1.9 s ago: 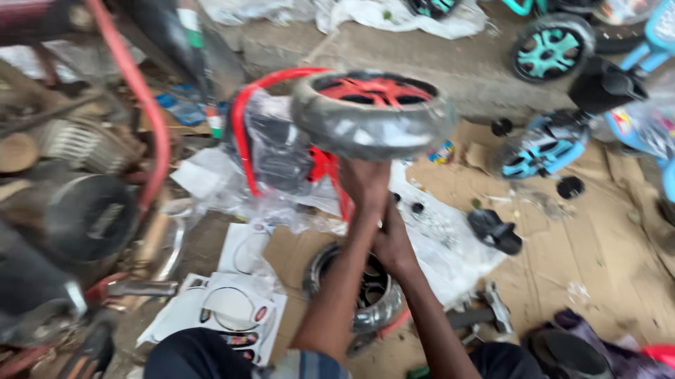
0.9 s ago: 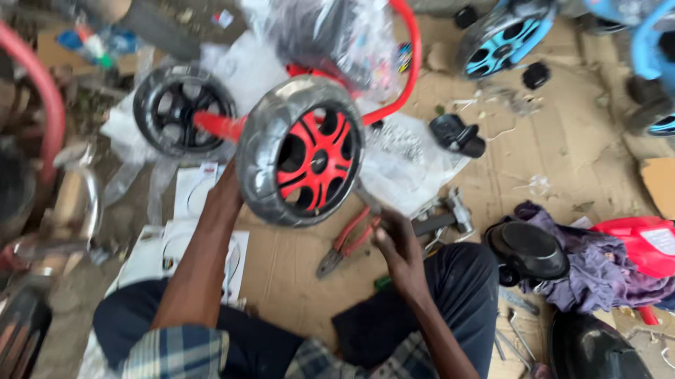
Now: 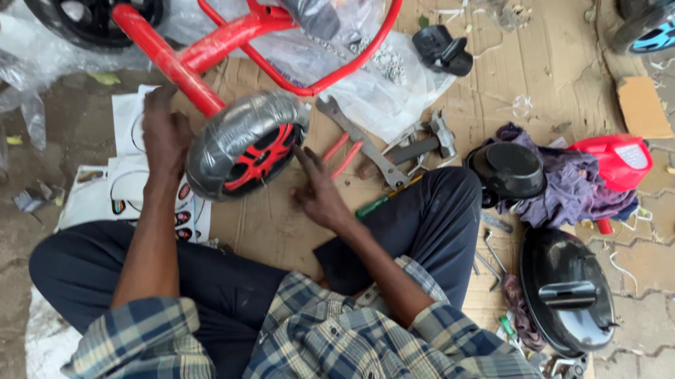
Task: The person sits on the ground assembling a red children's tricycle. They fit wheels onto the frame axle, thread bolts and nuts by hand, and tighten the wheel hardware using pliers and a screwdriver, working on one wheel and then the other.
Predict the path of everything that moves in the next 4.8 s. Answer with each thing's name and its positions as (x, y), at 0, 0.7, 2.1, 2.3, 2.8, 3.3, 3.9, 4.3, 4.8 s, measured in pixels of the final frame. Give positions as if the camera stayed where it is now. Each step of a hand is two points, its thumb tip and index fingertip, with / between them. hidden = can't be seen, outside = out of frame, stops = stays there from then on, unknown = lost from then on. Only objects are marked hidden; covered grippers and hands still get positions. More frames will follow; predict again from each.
yellow screwdriver with green handle: (388, 196) (350, 208) (358, 229) (299, 246) (307, 240) (306, 248) (305, 249) (323, 247) (299, 223)
left hand: (181, 101)/(173, 78) (248, 154)/(200, 119) (299, 178)/(265, 173) (279, 195)/(289, 186) (342, 240)/(342, 232) (323, 249)/(331, 246) (340, 251)/(340, 229) (313, 231)/(320, 222) (255, 158)/(194, 117)
right hand: (296, 190)/(302, 149) (363, 202)/(358, 190) (372, 257)/(375, 232) (344, 269)/(345, 245) (376, 206)/(365, 193) (385, 245)/(372, 235) (350, 255)/(357, 239) (346, 246)/(340, 232) (325, 236)/(326, 208)

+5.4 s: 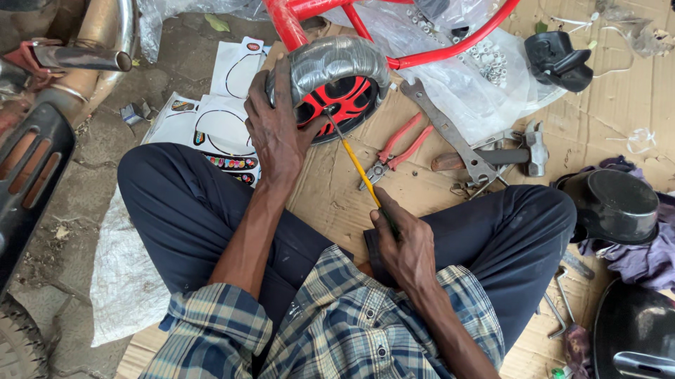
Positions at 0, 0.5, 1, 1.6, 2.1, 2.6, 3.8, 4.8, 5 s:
red tricycle frame with wheels: (320, 5) (315, 11) (316, 4) outside outside outside outside outside outside
yellow screwdriver with green handle: (366, 181) (365, 182) (357, 175) (357, 180) (353, 176) (353, 174) (339, 205) stops
flat steel wrench: (447, 130) (447, 130) (447, 130) (447, 130) (447, 130) (447, 130) (448, 120) (409, 129) (409, 129)
claw hammer: (500, 157) (500, 157) (500, 157) (500, 157) (500, 157) (500, 157) (500, 157) (520, 164) (521, 161)
left hand: (328, 123)/(280, 58) (328, 123)/(280, 58) (311, 102)/(291, 72) (308, 102)/(289, 70) (309, 102)/(290, 69) (311, 100)/(291, 67) (304, 104)/(275, 83) (312, 100)/(280, 77) (314, 100)/(282, 75)
right hand: (374, 213)/(379, 186) (375, 214)/(379, 189) (368, 211)/(373, 187) (377, 207)/(365, 192) (359, 216)/(364, 187) (371, 207)/(357, 192) (454, 169)/(464, 155) (471, 150)/(498, 148) (463, 146)/(498, 142)

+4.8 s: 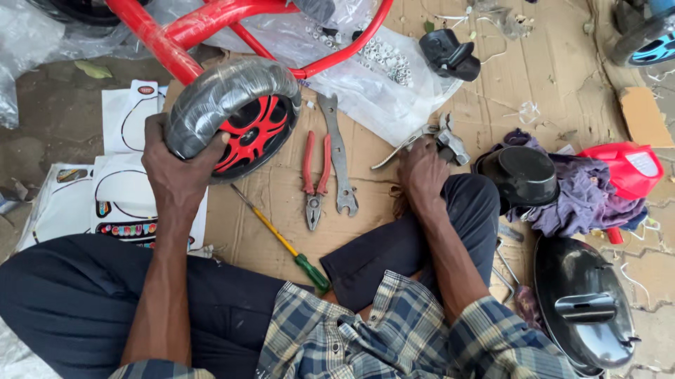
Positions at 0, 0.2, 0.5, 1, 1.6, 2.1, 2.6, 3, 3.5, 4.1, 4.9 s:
red tricycle frame with wheels: (206, 21) (208, 18) (206, 15) (203, 22) (211, 74) (202, 26) stops
yellow screwdriver with green handle: (283, 240) (283, 240) (283, 240) (275, 232) (299, 218) (292, 208) (284, 194) (273, 183) (289, 206) (244, 215) (244, 215)
red-handled pliers: (314, 185) (314, 185) (314, 185) (314, 185) (314, 185) (314, 185) (314, 185) (314, 185) (314, 185) (314, 185) (312, 171)
claw hammer: (441, 156) (441, 152) (442, 156) (431, 167) stops
left hand: (225, 139)/(182, 120) (228, 138)/(184, 117) (228, 132)/(186, 116) (229, 131)/(184, 114) (217, 144)/(169, 133) (256, 164)/(216, 139) (270, 151)/(222, 138) (274, 151)/(223, 144) (263, 154)/(222, 140) (245, 149)/(221, 143) (253, 155)/(223, 141)
right hand: (397, 150)/(419, 143) (388, 147)/(418, 136) (390, 141)/(406, 129) (276, 228)/(281, 209) (294, 197)/(292, 175) (281, 184)/(272, 161) (286, 184)/(270, 161) (295, 187)/(279, 161) (292, 196)/(292, 184) (332, 173)/(323, 158) (331, 188)/(335, 181)

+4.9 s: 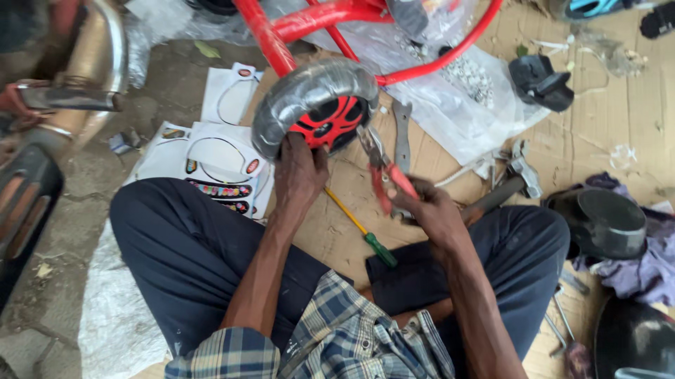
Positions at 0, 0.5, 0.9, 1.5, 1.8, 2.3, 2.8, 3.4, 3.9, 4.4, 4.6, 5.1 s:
red-handled pliers: (382, 171) (355, 193) (329, 167) (326, 162) (319, 151) (319, 153) (327, 176) (324, 167) (314, 155) (318, 149) (324, 164) (317, 165)
left hand: (323, 147)/(300, 130) (303, 133)/(282, 116) (304, 106)/(273, 74) (306, 105)/(275, 75) (304, 104)/(278, 75) (304, 104)/(282, 74) (302, 103)/(279, 75) (301, 104)/(279, 74) (303, 103)/(278, 75) (301, 102)/(276, 74) stops
right hand: (390, 194)/(395, 188) (348, 220)/(346, 208) (331, 200)/(338, 193) (334, 195)/(343, 189) (331, 187)/(342, 194) (343, 174)/(338, 186) (350, 177)/(334, 179) (336, 192)/(353, 192) (348, 186)/(355, 170) (369, 174)/(369, 156) (349, 187)/(352, 176) (362, 166)/(337, 171)

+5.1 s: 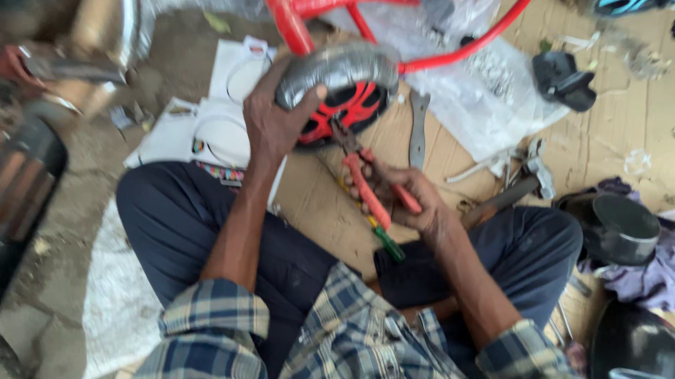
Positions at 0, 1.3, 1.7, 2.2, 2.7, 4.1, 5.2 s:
red-handled pliers: (361, 163) (359, 159) (358, 157) (361, 160) (353, 160) (356, 160) (347, 156)
right hand: (380, 158)/(352, 161) (354, 169)/(355, 179) (351, 172)/(357, 184) (375, 164)/(347, 175) (373, 161)/(339, 163) (369, 154)/(345, 160) (338, 184)/(356, 162)

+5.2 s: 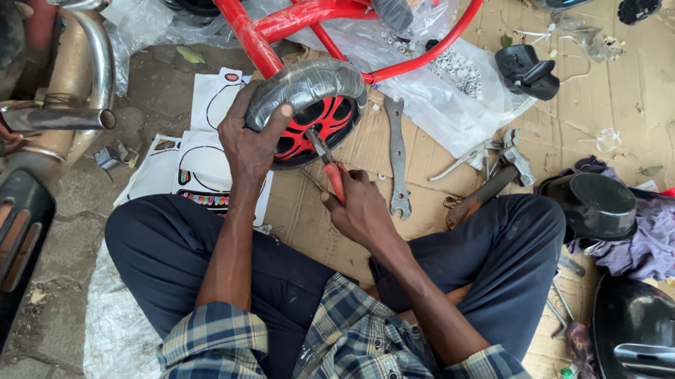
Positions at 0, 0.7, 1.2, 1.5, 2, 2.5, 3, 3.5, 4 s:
right hand: (325, 197)/(340, 173) (316, 191)/(330, 187) (321, 196)/(333, 186) (319, 192)/(337, 192) (320, 182)/(338, 189) (318, 187)/(334, 187) (319, 188)/(333, 186) (312, 194)/(328, 174) (316, 194)/(333, 175)

